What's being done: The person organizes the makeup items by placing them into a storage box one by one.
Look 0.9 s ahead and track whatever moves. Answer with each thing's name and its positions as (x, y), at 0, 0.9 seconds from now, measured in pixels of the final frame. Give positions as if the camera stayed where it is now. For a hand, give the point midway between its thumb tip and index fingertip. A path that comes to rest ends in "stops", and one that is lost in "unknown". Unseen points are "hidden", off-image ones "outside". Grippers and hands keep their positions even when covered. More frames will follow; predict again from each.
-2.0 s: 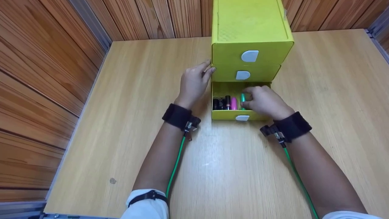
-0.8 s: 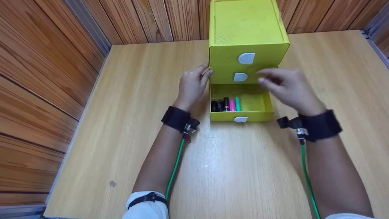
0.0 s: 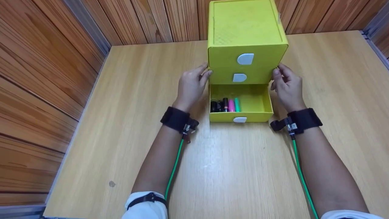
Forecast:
right hand: (277, 67) (268, 77)

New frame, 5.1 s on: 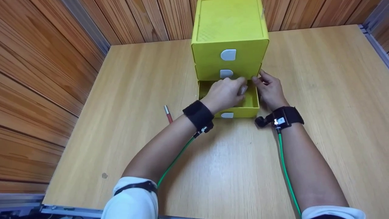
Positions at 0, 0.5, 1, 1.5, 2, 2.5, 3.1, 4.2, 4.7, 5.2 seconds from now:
beige lipstick tube: (243, 90) (240, 95) hidden hidden hidden (233, 100) stops
left hand: (245, 93) (243, 98) (238, 100) (238, 102) (237, 102) (235, 96) (211, 96) (172, 118) (172, 116) (176, 113)

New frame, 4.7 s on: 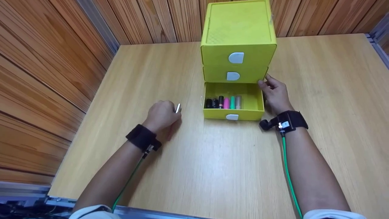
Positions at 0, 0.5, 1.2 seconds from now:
red lip gloss with silver cap: (176, 114) (177, 112) (198, 97)
left hand: (178, 116) (182, 113) (203, 99)

